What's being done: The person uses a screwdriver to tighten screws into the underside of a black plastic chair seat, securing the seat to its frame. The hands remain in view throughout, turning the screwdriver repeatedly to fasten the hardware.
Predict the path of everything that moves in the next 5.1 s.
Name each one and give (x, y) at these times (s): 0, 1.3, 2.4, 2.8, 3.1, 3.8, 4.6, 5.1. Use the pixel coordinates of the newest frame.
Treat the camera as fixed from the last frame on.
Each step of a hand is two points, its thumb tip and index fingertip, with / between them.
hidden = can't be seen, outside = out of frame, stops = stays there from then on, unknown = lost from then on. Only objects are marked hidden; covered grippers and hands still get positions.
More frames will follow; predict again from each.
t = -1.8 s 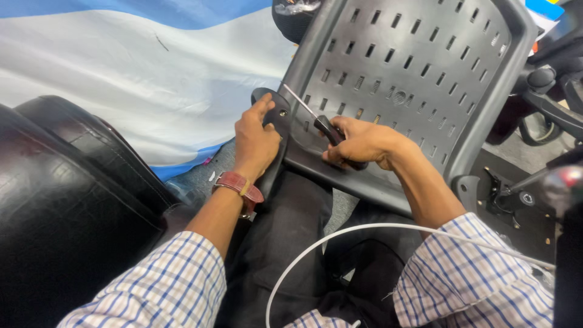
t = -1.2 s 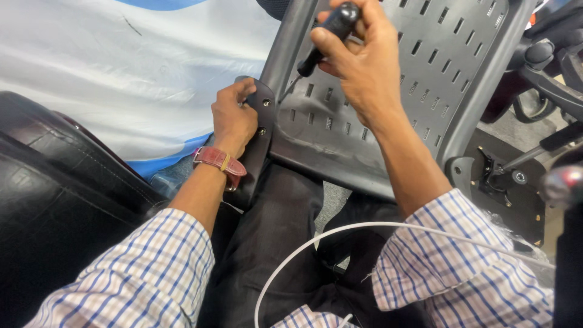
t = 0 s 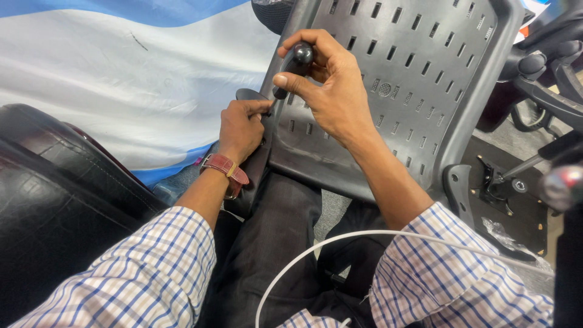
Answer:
black-handled screwdriver: (288, 78) (280, 80) (271, 85) (268, 80) (269, 81) (271, 78) (273, 87) (284, 89)
left hand: (257, 116)/(272, 103) (272, 111)/(271, 102) (272, 109)/(280, 101) (274, 105)/(274, 101) (269, 107)/(278, 101) (266, 106)/(272, 99) (268, 116)/(272, 108) (270, 114)/(270, 107)
right hand: (272, 84)/(283, 54) (256, 55)/(290, 62) (251, 80)/(272, 64) (235, 68)/(286, 64) (249, 67)/(272, 46) (260, 73)/(268, 45) (258, 79)/(275, 62) (243, 51)/(285, 29)

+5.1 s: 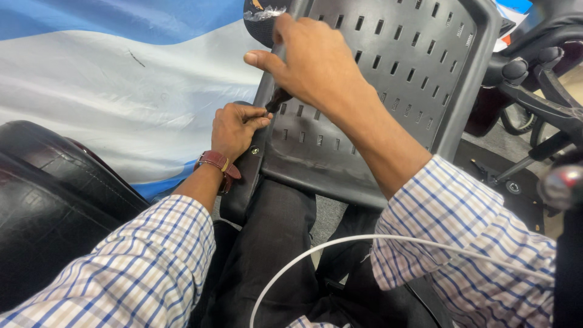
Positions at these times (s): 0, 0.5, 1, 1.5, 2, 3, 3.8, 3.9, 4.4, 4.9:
black-handled screwdriver: (280, 93) (265, 84) (263, 82) (265, 83) (267, 87) (258, 92) (258, 91) (257, 87) (263, 89) (265, 88)
left hand: (267, 119)/(268, 112) (264, 115)/(264, 110) (253, 109)/(260, 97) (262, 119)/(264, 113) (266, 120)/(265, 113) (265, 122)/(261, 114) (267, 117)/(264, 117) (266, 118)/(262, 117) stops
right hand: (241, 55)/(278, 36) (242, 50)/(274, 43) (253, 56)/(253, 41) (240, 39)/(273, 36) (247, 46)/(279, 38) (251, 67)/(257, 57) (256, 84)/(255, 63) (251, 81)/(251, 53) (266, 77)/(262, 55) (253, 51)/(280, 54)

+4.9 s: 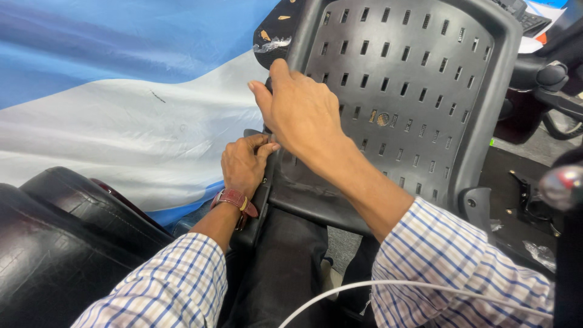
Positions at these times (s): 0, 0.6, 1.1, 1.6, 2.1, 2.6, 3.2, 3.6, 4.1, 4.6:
black-handled screwdriver: (270, 117) (267, 116) (270, 117) (262, 120) (273, 122) (274, 120) (266, 112) (262, 108) (258, 105) (262, 115)
right hand: (253, 86)/(280, 83) (247, 90)/(277, 85) (249, 87)/(279, 83) (260, 140)/(245, 104) (247, 103)/(281, 92) (235, 81)/(282, 68) (271, 115)/(249, 94) (242, 90)/(258, 64) (232, 106)/(277, 84) (266, 93)/(253, 95)

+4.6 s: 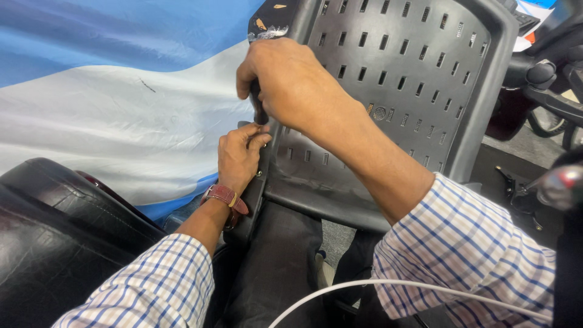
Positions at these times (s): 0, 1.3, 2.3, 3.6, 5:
black-handled screwdriver: (260, 108) (258, 101) (255, 111) (248, 117) (263, 98)
left hand: (267, 134)/(266, 127) (264, 129)/(270, 121) (266, 133)/(260, 123) (267, 126)/(270, 110) (268, 123)/(266, 107)
right hand: (265, 85)/(252, 87) (267, 87)/(239, 73) (237, 106)/(248, 75) (250, 130)/(247, 105) (262, 81)/(258, 62)

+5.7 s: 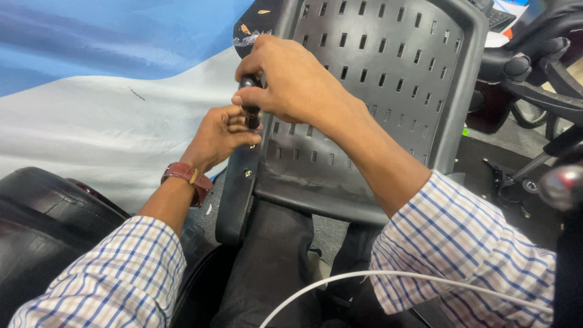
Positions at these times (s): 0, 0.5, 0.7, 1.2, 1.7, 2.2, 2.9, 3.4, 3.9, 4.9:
black-handled screwdriver: (251, 108) (255, 113) (255, 113) (254, 111) (244, 108) (254, 114) (260, 116) (257, 113) (253, 117) (250, 115)
left hand: (257, 138)/(259, 120) (260, 143)/(256, 140) (258, 143)/(253, 136) (257, 140)/(259, 134) stops
right hand: (231, 96)/(240, 76) (224, 88)/(269, 98) (230, 90)/(263, 86) (238, 89)/(275, 90) (229, 88)/(271, 91) (231, 92)/(275, 93) (231, 90)/(276, 98) (248, 110)/(267, 69) (255, 121)/(249, 117) (223, 109)/(267, 97)

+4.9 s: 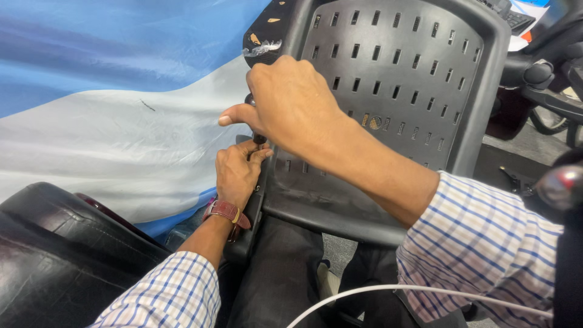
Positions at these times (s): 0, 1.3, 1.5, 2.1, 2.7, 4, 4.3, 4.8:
black-handled screwdriver: (257, 126) (259, 123) (258, 118) (259, 129) (254, 123) (253, 117) (268, 120) (259, 138)
left hand: (270, 147)/(266, 144) (271, 148)/(268, 143) (269, 145)/(268, 144) (268, 147)/(269, 143) (266, 149)/(266, 145) (262, 146)/(267, 146) (267, 147)/(271, 150) (258, 157)/(253, 141)
right hand: (231, 122)/(274, 108) (266, 119)/(251, 106) (248, 131)/(242, 100) (261, 141)/(245, 120) (253, 128)/(244, 116) (256, 109)/(241, 99) (238, 102)/(286, 103) (268, 151)/(255, 132)

